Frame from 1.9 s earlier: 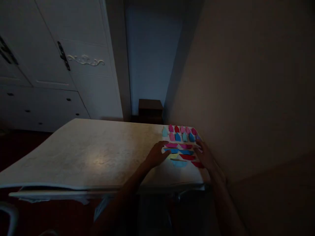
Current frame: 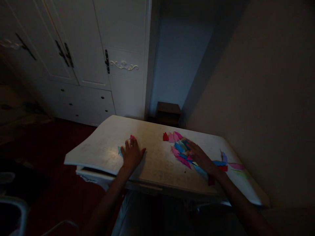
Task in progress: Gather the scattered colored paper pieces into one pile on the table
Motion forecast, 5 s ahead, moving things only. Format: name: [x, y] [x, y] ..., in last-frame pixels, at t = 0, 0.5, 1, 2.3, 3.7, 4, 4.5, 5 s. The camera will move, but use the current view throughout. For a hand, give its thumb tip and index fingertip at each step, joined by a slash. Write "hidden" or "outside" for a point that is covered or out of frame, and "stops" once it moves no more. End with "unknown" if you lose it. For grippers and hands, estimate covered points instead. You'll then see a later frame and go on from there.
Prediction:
blue paper boat: [189, 158] [186, 159] [183, 160] [138, 143] [122, 146] stops
magenta paper boat: [183, 161] [183, 161] [183, 161] [183, 161] [183, 161] [180, 166] [145, 138] [138, 139]
red paper boat: [211, 180] [209, 177] [207, 174] [208, 173] hidden hidden hidden hidden
light blue folded paper piece: [197, 148] [186, 150] stops
left hand: [143, 148]/[135, 138] [133, 151]/[131, 142] [182, 166]/[183, 155] [134, 147]/[134, 144] [161, 160]/[160, 150] [177, 166]/[179, 162] [143, 139]/[141, 136] [139, 147]/[136, 140]
right hand: [190, 153]/[185, 144] [201, 178]/[202, 164] [200, 173]/[200, 161] [202, 172]/[202, 163] [199, 173]/[199, 162] [200, 174]/[201, 164] [200, 174]/[201, 164] [199, 174]/[199, 164]

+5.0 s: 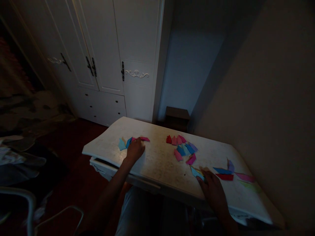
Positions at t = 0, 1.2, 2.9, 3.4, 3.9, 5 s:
yellow paper boat: [199, 171] hidden [131, 145] stops
light blue paper boat: [196, 173] [151, 135] [152, 138] stops
red folded paper piece: [169, 140] hidden [155, 147] [145, 146] stops
red paper boat: hidden [168, 156] [161, 157] stops
red paper boat: [225, 177] [225, 177] [225, 177] [225, 177] hidden [179, 165]
lavender paper boat: [230, 165] [230, 165] [230, 165] [217, 158] [204, 151] [174, 139]
magenta folded paper piece: [191, 159] [191, 159] [191, 159] [191, 159] [191, 159] [165, 152]
pink folded paper piece: [178, 155] hidden [170, 161] [168, 161] stops
pink folded paper piece: [174, 140] hidden [160, 145] [157, 144] stops
pink folded paper piece: [179, 140] [179, 140] [162, 140] [143, 137] stops
blue folded paper piece: [181, 151] [181, 151] [181, 151] [181, 151] [181, 151] [154, 148]
light blue folded paper piece: [186, 149] [186, 149] [186, 149] [186, 149] [186, 149] [156, 143]
blue folded paper piece: [190, 149] [190, 149] [190, 149] [190, 149] [190, 149] [161, 140]
lavender folded paper piece: [194, 147] [194, 147] [178, 143] [177, 142] [177, 142] hidden
left hand: [143, 146]/[141, 139] [147, 156]/[149, 153] [146, 153]/[148, 153] [149, 154]/[148, 153] [149, 154]/[149, 153] [150, 157]/[149, 150]
right hand: [198, 178]/[200, 169] [150, 137]/[154, 137] [162, 144]/[163, 138] [224, 164]/[224, 158] [197, 161]/[200, 154] [166, 146]/[169, 141]

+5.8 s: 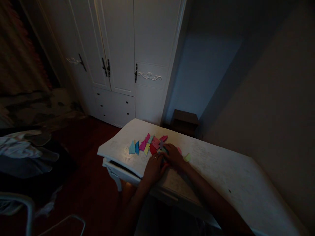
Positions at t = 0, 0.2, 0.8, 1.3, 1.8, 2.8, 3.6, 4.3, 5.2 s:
red folded paper piece: [153, 149] [153, 149] [153, 149] [153, 149] [153, 149] [153, 149] [153, 149] [153, 149] [146, 148]
light green paper boat: [187, 157] [187, 157] [187, 157] [187, 157] [187, 157] [187, 157] hidden hidden [187, 166]
pink folded paper piece: [181, 168] [181, 168] [181, 168] [181, 168] [181, 168] [181, 168] [181, 168] [181, 168] [163, 162]
left hand: [167, 165]/[165, 156] [166, 164]/[164, 154] [166, 164]/[164, 155] [164, 164]/[165, 156] [162, 166]/[167, 157] [166, 167]/[170, 155] [164, 161]/[164, 158] [174, 161]/[175, 155] [168, 152]/[165, 145]
right hand: [162, 152]/[163, 146] [163, 151]/[162, 147] [187, 146]/[187, 142] [195, 169]/[192, 162] [197, 167]/[195, 162] [166, 157]/[164, 147] [185, 151]/[184, 148] [190, 163]/[188, 155] [192, 171]/[190, 161]

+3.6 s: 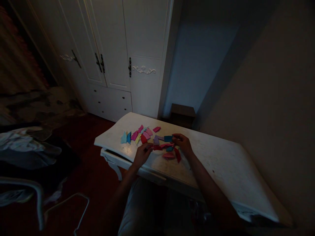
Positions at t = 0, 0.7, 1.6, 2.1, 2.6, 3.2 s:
light blue folded paper piece: [124, 138] [124, 138] [124, 138] [111, 142] hidden hidden
magenta paper boat: [140, 128] [140, 128] [140, 128] [130, 128] [127, 127] [127, 127]
red folded paper piece: [144, 139] [144, 139] [140, 138] [135, 134] stops
red paper boat: [157, 148] hidden hidden [141, 144] stops
red paper boat: [178, 155] [178, 155] [182, 155] [161, 151] [157, 148] [153, 145]
light green paper boat: hidden hidden [177, 153] hidden hidden [155, 138]
pink folded paper piece: [169, 155] [169, 155] [154, 150] [150, 149] [143, 142] [145, 141]
left hand: [153, 147]/[154, 145] [163, 147]/[164, 142] [159, 140]/[157, 135] [132, 133]/[126, 129] [134, 138]/[131, 133] [131, 142]/[130, 135]
right hand: [173, 138]/[173, 136] [178, 149]/[177, 143] [180, 156]/[179, 148] [160, 154]/[158, 146] [147, 141]/[147, 135] [172, 146]/[173, 139]

